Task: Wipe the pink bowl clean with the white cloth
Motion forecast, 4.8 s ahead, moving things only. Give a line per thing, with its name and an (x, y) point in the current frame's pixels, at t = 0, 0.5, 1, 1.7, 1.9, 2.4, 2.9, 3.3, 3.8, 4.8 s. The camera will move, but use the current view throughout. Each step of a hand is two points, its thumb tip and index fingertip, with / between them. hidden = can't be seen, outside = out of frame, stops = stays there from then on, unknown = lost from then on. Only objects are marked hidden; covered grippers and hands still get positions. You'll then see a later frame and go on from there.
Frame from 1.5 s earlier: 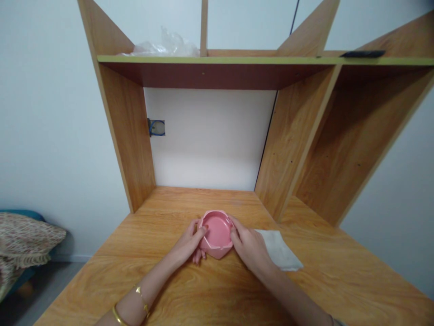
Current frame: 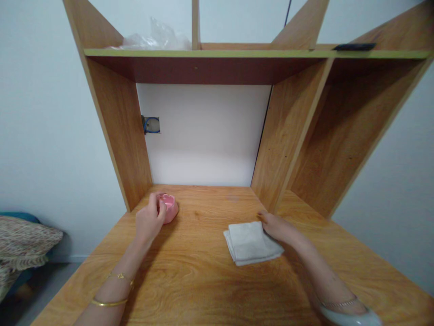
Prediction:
white cloth: hidden (221, 254) (180, 252) (157, 242) (151, 239) stops
left hand: (161, 202)/(162, 196) (201, 238)/(190, 249) (168, 248)/(171, 248) unknown

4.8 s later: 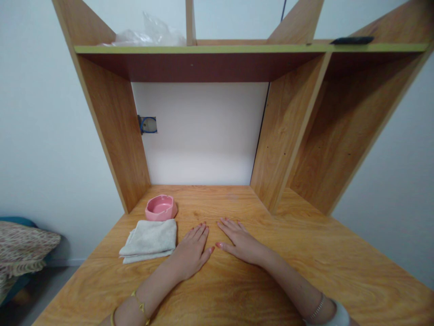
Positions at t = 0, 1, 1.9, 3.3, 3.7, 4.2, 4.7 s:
pink faceted bowl: (161, 208) (161, 208) (161, 208) (175, 209) (185, 210) (189, 209) (201, 220)
white cloth: (149, 241) (149, 241) (149, 241) (182, 245) (188, 249) (232, 228) (233, 228)
left hand: (214, 250)/(209, 231) (214, 249)/(210, 231) (216, 247)/(213, 228) (169, 207)/(169, 216) (176, 210)/(177, 217) (180, 209)/(180, 214) (190, 218)/(190, 223)

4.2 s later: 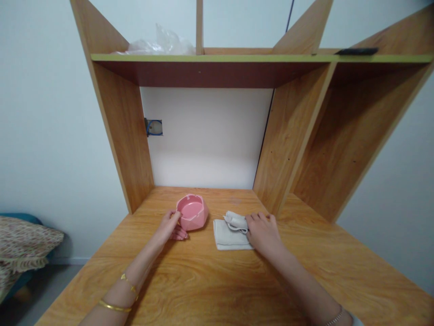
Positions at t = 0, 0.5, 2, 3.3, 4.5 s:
pink faceted bowl: (192, 212) (203, 223) (208, 235) (216, 239) (217, 236)
white cloth: (235, 232) (235, 232) (224, 224) (233, 239) (232, 240)
left hand: (183, 211)/(183, 216) (193, 220)/(193, 225) (199, 224)/(200, 230) (211, 240)/(209, 219) (215, 247)/(204, 209)
right hand: (251, 228)/(246, 224) (236, 231)/(237, 227) (226, 229)/(216, 223) (230, 234)/(230, 211) (230, 232)/(233, 203)

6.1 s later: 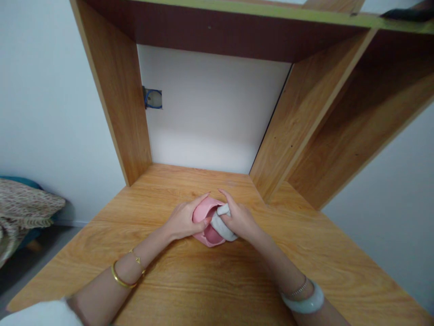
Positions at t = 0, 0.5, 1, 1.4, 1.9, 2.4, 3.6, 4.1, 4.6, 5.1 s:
pink faceted bowl: (210, 221) (212, 201) (208, 215) (208, 212) (211, 220) (212, 201) (204, 192) (239, 190) (242, 193) (246, 197)
white cloth: (224, 223) (223, 218) (224, 225) (223, 226) (228, 223) (224, 223) (213, 231) (213, 231) (212, 232) (212, 221)
left hand: (209, 219)/(208, 194) (215, 215)/(200, 188) (204, 215)/(202, 191) (203, 211)/(199, 190) (209, 220)/(210, 194) (215, 218)/(204, 187) (198, 193)/(195, 187) (208, 208)/(207, 197) (207, 230)/(204, 225) (212, 215)/(214, 211)
right hand: (224, 215)/(220, 190) (222, 207)/(226, 190) (220, 212)/(225, 187) (212, 222)/(225, 193) (222, 211)/(223, 183) (223, 206)/(229, 188) (223, 196)/(223, 186) (252, 192)/(250, 184) unknown

